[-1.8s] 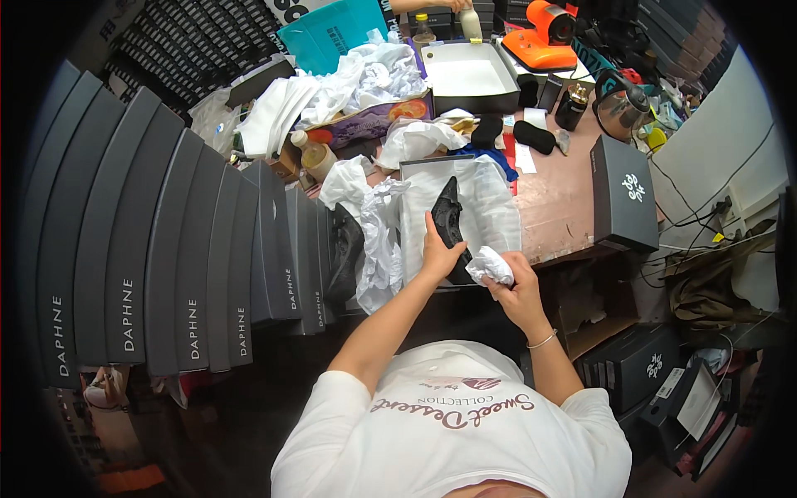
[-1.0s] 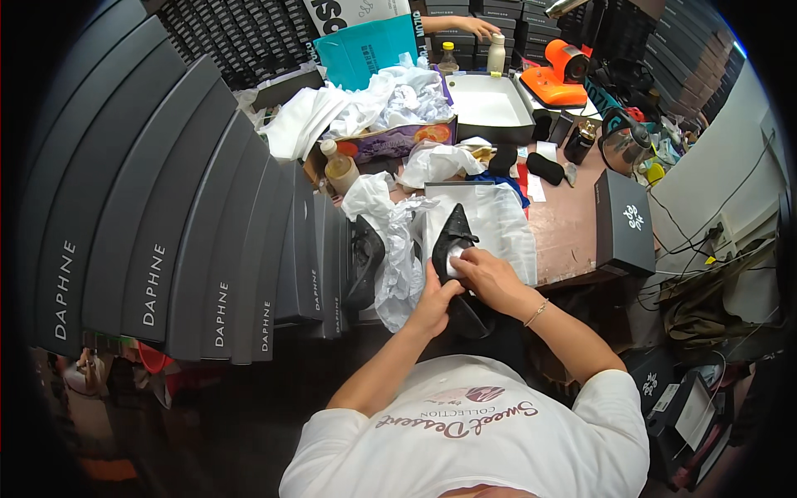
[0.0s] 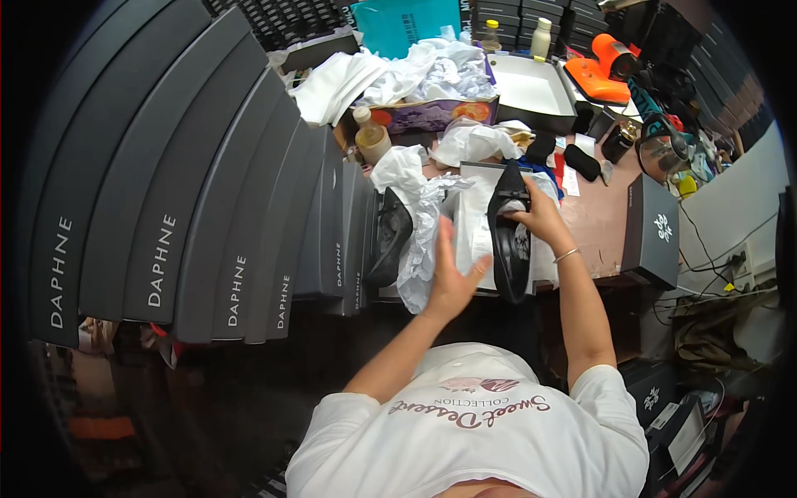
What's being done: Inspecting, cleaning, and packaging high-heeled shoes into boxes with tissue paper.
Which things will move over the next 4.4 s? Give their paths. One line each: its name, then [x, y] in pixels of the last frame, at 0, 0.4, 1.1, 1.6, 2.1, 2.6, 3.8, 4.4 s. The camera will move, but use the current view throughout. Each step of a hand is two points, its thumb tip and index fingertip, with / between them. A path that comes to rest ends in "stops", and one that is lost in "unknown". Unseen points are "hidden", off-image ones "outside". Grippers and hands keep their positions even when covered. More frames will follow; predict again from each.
black lace high-heeled shoe: [509, 232] [492, 212] stops
crumpled white tissue paper sheet: [421, 243] [429, 238] [410, 220] [426, 226] [470, 304] [475, 270] [455, 302] [458, 308]
left hand: [488, 261]/[442, 220] [408, 250]/[404, 231] [377, 236]/[375, 209] [389, 256]/[390, 235] [418, 265]/[437, 259] [444, 309]/[441, 283] [427, 278]/[449, 268] [433, 273]/[446, 252]
right hand: [507, 216]/[519, 180] [435, 264]/[433, 226] [457, 225]/[448, 202] [458, 248]/[452, 232] [530, 245]/[520, 190] [497, 230]/[495, 218] [488, 282]/[460, 263] [493, 285]/[463, 261]

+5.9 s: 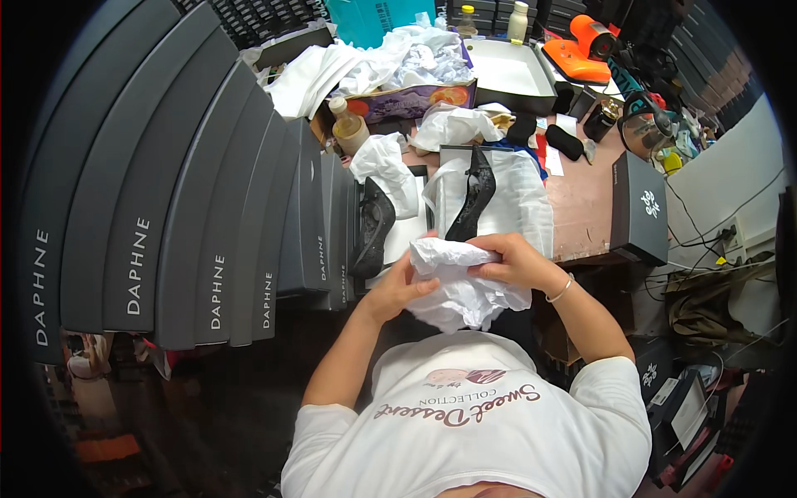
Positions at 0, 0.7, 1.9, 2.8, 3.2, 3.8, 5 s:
black lace high-heeled shoe: [374, 227] [374, 227] [374, 227] [399, 303] [426, 295] [416, 300] [439, 288]
crumpled white tissue paper sheet: [461, 283] [462, 286] [434, 280] [454, 329] [419, 275] [422, 287] [419, 266]
left hand: [437, 280]/[442, 248] [424, 279]/[442, 264] [440, 289]/[438, 274] [376, 268]/[441, 271] [404, 283]/[428, 275] [402, 293]/[412, 281] [411, 284]/[447, 290]
right hand: [477, 280]/[463, 250] [474, 304]/[465, 280] [428, 314]/[433, 259] [469, 341]/[438, 324] [419, 286]/[426, 260] [429, 310]/[422, 276] [417, 276]/[417, 220]

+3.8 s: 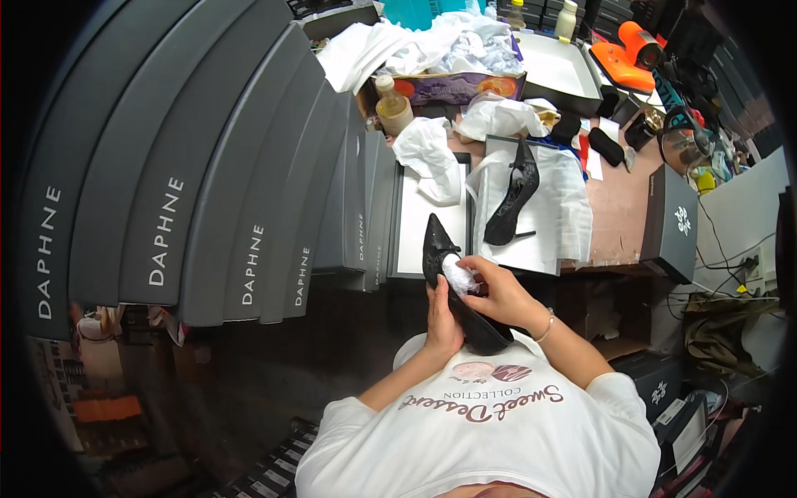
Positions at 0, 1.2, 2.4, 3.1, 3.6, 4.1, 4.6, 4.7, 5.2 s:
black lace high-heeled shoe: [517, 192] [517, 192] [541, 246] [508, 262] [535, 200] stops
black lace high-heeled shoe: [458, 289] [467, 282] [505, 250] [452, 267] [475, 297] [480, 272] [462, 287] [454, 329] [464, 335]
crumpled white tissue paper sheet: [460, 275] [460, 254] hidden hidden hidden hidden hidden hidden hidden
blue cleaning cloth: [564, 149] [564, 149] [564, 149] [564, 149] [564, 149] [548, 152] [582, 155] [509, 264] [469, 274]
left hand: [438, 279]/[448, 268] [450, 271]/[484, 282] [495, 262]/[510, 254] [440, 277]/[460, 264] [456, 254]/[488, 261] [470, 237]/[499, 245] [448, 239]/[482, 250] [453, 247]/[481, 248] [450, 285]/[469, 285]
right hand: [464, 299]/[461, 264] [457, 263]/[463, 206] [560, 275]/[529, 260] [522, 297]/[495, 278] [477, 250]/[471, 228] [561, 164]/[566, 158] [608, 168]/[602, 143] [505, 286]/[497, 266] [456, 247]/[470, 253]

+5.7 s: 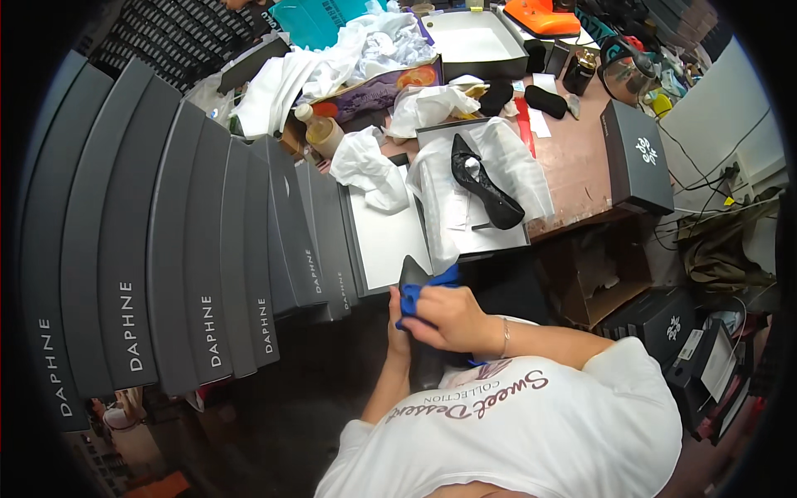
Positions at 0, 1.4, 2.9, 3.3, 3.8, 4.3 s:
black lace high-heeled shoe: [482, 184] [482, 184] [434, 321] [429, 319] [427, 301] [413, 294]
black lace high-heeled shoe: [421, 324] [388, 257] [362, 203] stops
blue cleaning cloth: [425, 296] [490, 250] [426, 260] [430, 271] [455, 238] [428, 309]
left hand: [388, 292]/[414, 279] [358, 223]/[364, 205] [401, 272]/[425, 255] [403, 278]/[421, 259] [396, 265]/[422, 238] [379, 264]/[417, 256]
right hand: [406, 310]/[422, 305] [476, 219]/[475, 184] [418, 288]/[427, 279] [412, 279]/[426, 271] [428, 206]/[430, 209] [440, 349]/[415, 342]

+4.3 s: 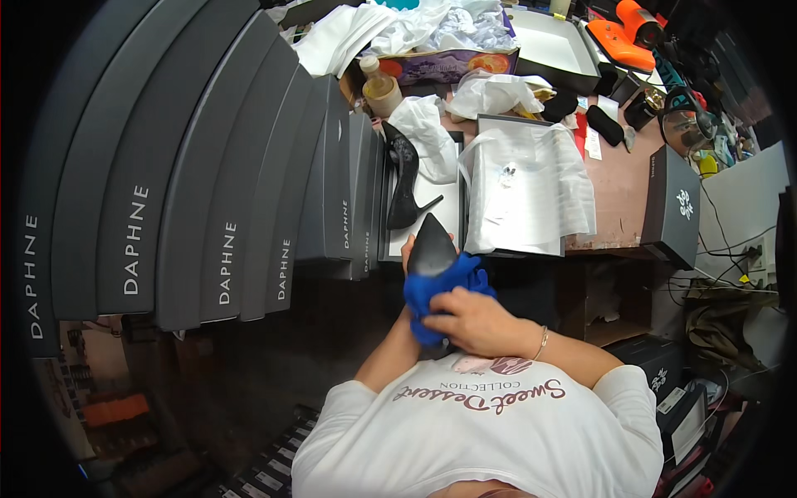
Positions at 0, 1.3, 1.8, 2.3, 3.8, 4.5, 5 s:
black lace high-heeled shoe: [432, 274] [434, 227] [444, 212] [455, 211] [434, 196] [427, 240] [446, 262]
white tissue paper wad: hidden hidden hidden [448, 195] [432, 199] [419, 246] hidden
blue cleaning cloth: [442, 293] [586, 258] [581, 187] stops
black peanut-shaped sponge: [559, 106] [559, 106] [559, 106] [559, 106] [555, 107] [518, 185] [518, 185]
left hand: [407, 236]/[447, 238] [398, 206]/[450, 209] [420, 205]/[459, 202] [450, 253]/[435, 206] [455, 179]/[478, 180] [437, 208]/[472, 211] [458, 213]/[488, 220]
right hand: [450, 336]/[428, 322] [605, 248]/[600, 216] [471, 267]/[501, 196] [480, 264]/[465, 246] [565, 109]/[560, 100] [559, 133]/[563, 121] [604, 142]/[608, 133]

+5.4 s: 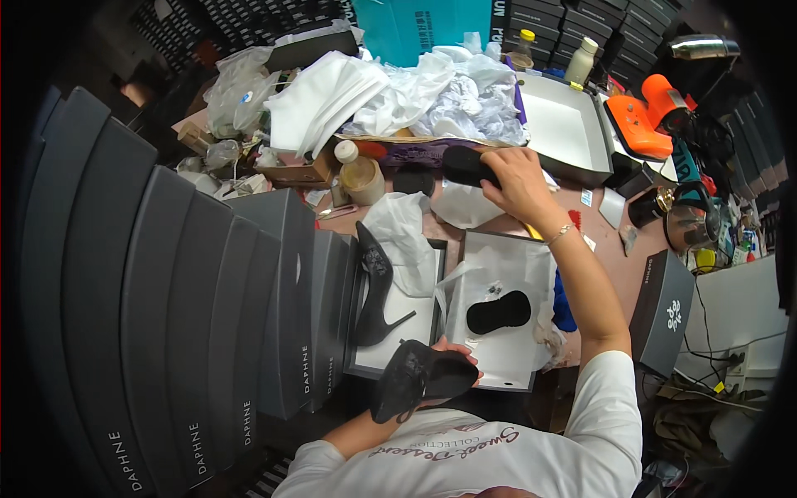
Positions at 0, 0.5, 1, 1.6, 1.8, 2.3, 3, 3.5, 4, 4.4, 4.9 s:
black lace high-heeled shoe: [421, 377] [409, 378] [375, 399] [397, 403] [407, 396] [392, 387] [387, 376] [374, 386] [400, 422] [402, 426] [403, 419]
white tissue paper wad: hidden hidden [364, 407] hidden hidden hidden hidden [369, 387] hidden hidden hidden
black peanut-shaped sponge: [498, 312] [498, 312] [498, 312] [498, 312] [498, 312] [498, 312] [416, 403] [487, 388] [435, 421] stops
stained beige rag: [549, 339] [549, 339] [549, 339] [562, 189] hidden hidden hidden hidden hidden hidden hidden
left hand: [439, 336]/[467, 352] [426, 336]/[456, 349] [406, 366]/[444, 382] [411, 366]/[441, 380] [413, 360]/[444, 373] [405, 347]/[436, 359] [390, 368]/[413, 363] [390, 383]/[416, 383] [404, 419]/[419, 415] [408, 428]/[419, 421] [410, 421]/[419, 415]
right hand: [486, 181]/[485, 160] [554, 241]/[558, 230] [554, 353]/[565, 341] [571, 179]/[566, 174] [500, 130]/[495, 124] [486, 154]/[497, 141] [442, 418]/[431, 404] [490, 404]/[486, 386] [430, 441]/[427, 406] [419, 440]/[415, 418] [426, 436]/[416, 417]

